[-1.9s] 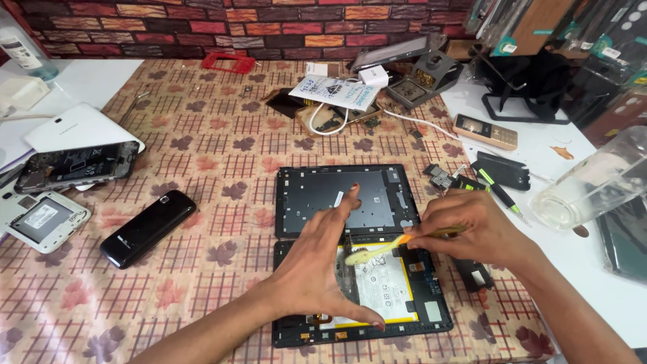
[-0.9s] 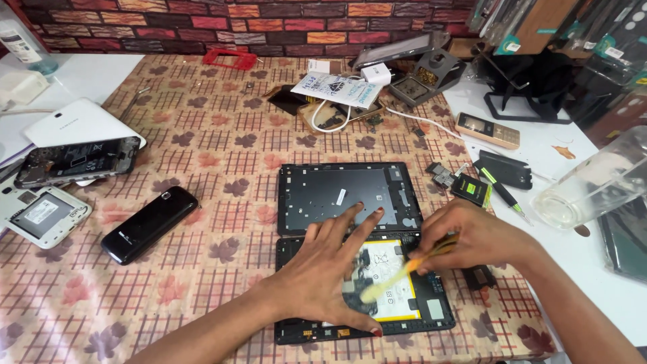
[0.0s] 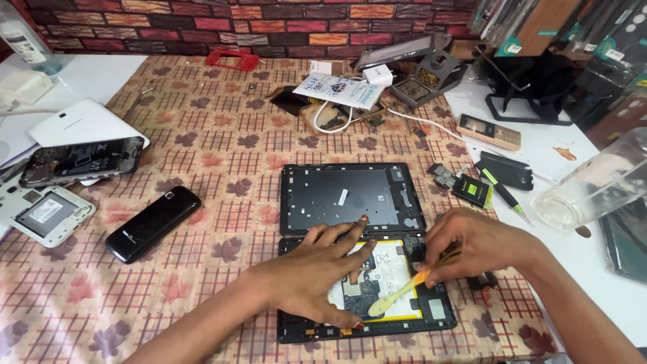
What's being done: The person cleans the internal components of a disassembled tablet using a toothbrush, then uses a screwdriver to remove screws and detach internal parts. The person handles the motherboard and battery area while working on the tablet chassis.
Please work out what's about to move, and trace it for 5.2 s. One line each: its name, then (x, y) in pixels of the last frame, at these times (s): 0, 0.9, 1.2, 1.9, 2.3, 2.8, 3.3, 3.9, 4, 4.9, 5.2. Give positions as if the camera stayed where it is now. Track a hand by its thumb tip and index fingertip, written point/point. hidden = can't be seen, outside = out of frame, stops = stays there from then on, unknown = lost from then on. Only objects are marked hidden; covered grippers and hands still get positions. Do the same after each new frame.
yellow-orange toothbrush: (420, 277) (407, 278) (399, 246) (402, 254) (416, 228) (433, 199) (425, 247) (428, 265) (418, 263) (400, 249) (404, 247)
blue tablet motherboard: (359, 282) (359, 281) (359, 283) (358, 286) (359, 282) (360, 278) (343, 233) (358, 263) (358, 264) (360, 270) (361, 271)
left hand: (353, 329)/(366, 243) (353, 340)/(370, 238) (355, 341)/(375, 227) (348, 340)/(355, 202) (349, 341)/(357, 202) (359, 309)/(380, 223) (337, 201)/(349, 204) (358, 251)/(360, 219) (359, 253)/(362, 220) (362, 317)/(365, 200) (362, 313)/(364, 198)
right hand: (428, 278)/(428, 272) (418, 280)/(413, 271) (407, 257)/(408, 248) (405, 254)/(404, 249) (421, 238)/(417, 226) (446, 208)/(439, 195) (439, 250)/(428, 241) (434, 272)/(423, 266) (427, 268)/(412, 260) (408, 246)/(398, 241) (417, 247)/(402, 236)

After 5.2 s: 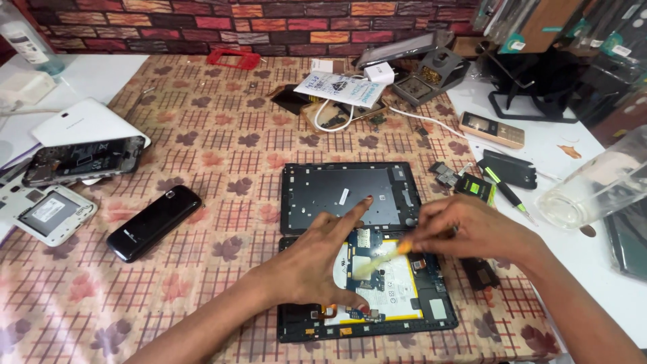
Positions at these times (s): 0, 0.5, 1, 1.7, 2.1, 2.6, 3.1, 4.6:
yellow-orange toothbrush: (403, 248) (398, 234) (416, 240) (453, 159) (418, 181) stops
blue tablet motherboard: (362, 271) (359, 271) (361, 271) (359, 270) (356, 239) (310, 253) (277, 271) (293, 286)
left hand: (363, 313)/(365, 197) (361, 316)/(362, 200) (359, 317)/(362, 201) (359, 261)/(359, 201) (332, 209)/(346, 192) (298, 237)/(313, 228) (275, 227)/(304, 228) (288, 239)/(315, 234)
right hand: (419, 246)/(403, 235) (413, 241)/(398, 229) (433, 242)/(417, 232) (472, 176)/(461, 155) (419, 204)/(407, 170) (320, 301)/(294, 271) (301, 273)/(279, 244) (336, 321)/(312, 294)

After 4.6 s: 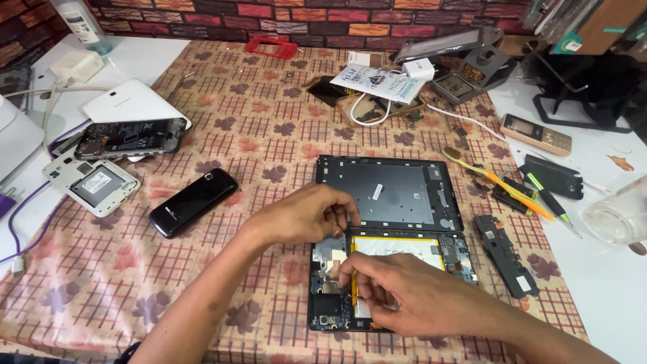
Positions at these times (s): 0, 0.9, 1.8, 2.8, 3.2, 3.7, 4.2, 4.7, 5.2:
left hand: (324, 228)/(351, 226) (334, 247)/(350, 219) (332, 244)/(345, 230) (332, 250)/(341, 226) (333, 233)/(341, 221) (333, 253)/(350, 226) (333, 243)/(348, 221) (325, 272)/(348, 220) (325, 273)/(353, 218)
right hand: (372, 313)/(347, 285) (377, 322)/(351, 321) (354, 319)/(344, 314) (351, 320)/(338, 310) (350, 323)/(340, 306) (352, 309)/(341, 304) (348, 314)/(338, 301) (362, 270)/(351, 259) (364, 264)/(354, 251)

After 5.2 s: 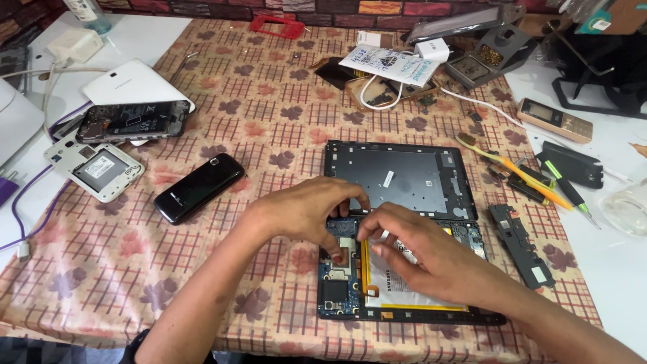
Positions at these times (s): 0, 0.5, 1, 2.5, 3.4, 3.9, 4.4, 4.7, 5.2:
left hand: (334, 264)/(364, 207) (321, 273)/(355, 206) (321, 273)/(354, 203) (334, 266)/(363, 204) (339, 260)/(356, 206) (322, 315)/(391, 198) (323, 309)/(384, 198) (331, 305)/(385, 197) (336, 245)/(341, 218)
right hand: (376, 255)/(366, 242) (372, 271)/(361, 255) (365, 279)/(362, 258) (369, 276)/(362, 267) (372, 271)/(363, 266) (371, 273)/(364, 268) (370, 275)/(361, 266) (372, 271)/(365, 266) (370, 266)/(361, 260)

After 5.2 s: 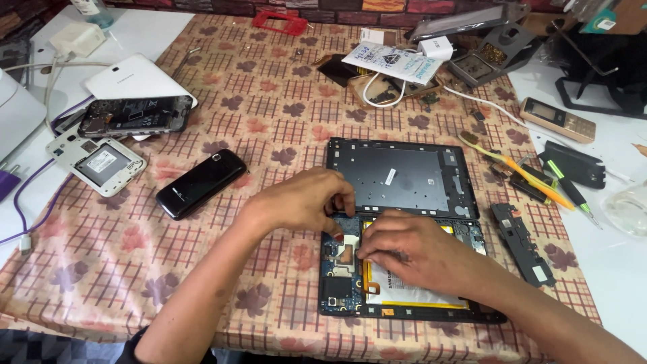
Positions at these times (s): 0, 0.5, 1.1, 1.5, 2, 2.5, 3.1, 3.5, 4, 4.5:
blue tablet motherboard: (341, 265) (341, 265) (340, 264) (340, 266) (343, 267) (338, 267) (336, 267) (338, 268) (338, 272) (356, 299)
left hand: (338, 241)/(344, 214) (337, 256)/(347, 213) (334, 253)/(346, 211) (334, 253)/(348, 213) (336, 256)/(346, 213) (336, 256)/(346, 213) (336, 256)/(346, 213) (337, 256)/(349, 213) (338, 261)/(347, 215) (352, 194)/(357, 188)
right hand: (372, 262)/(363, 256) (377, 264)/(362, 259) (391, 271)/(364, 259) (382, 283)/(363, 260) (396, 261)/(361, 260) (398, 264)/(362, 262) (395, 262)/(366, 260) (397, 271)/(365, 271) (389, 275)/(364, 275) (498, 214)/(481, 186)

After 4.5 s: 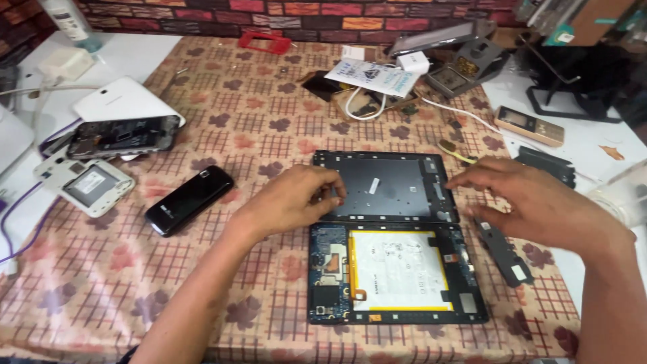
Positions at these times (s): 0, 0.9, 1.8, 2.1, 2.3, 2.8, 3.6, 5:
black plastic motherboard cover: (501, 251) (365, 235) (329, 262) (322, 262) (322, 262) (325, 262) (330, 270) (331, 289)
left hand: (335, 203)/(340, 196) (373, 241)/(386, 200) (343, 246)/(347, 215) (336, 249)/(344, 218) (336, 248)/(344, 218) (338, 244)/(345, 213) (337, 248)/(353, 220) (328, 290)/(324, 265)
right hand: (473, 216)/(457, 190) (398, 214)/(387, 191) (360, 314)/(357, 297) (363, 317)/(355, 305) (364, 317)/(354, 306) (362, 324)/(357, 305) (366, 292)/(362, 284) (348, 277)/(350, 257)

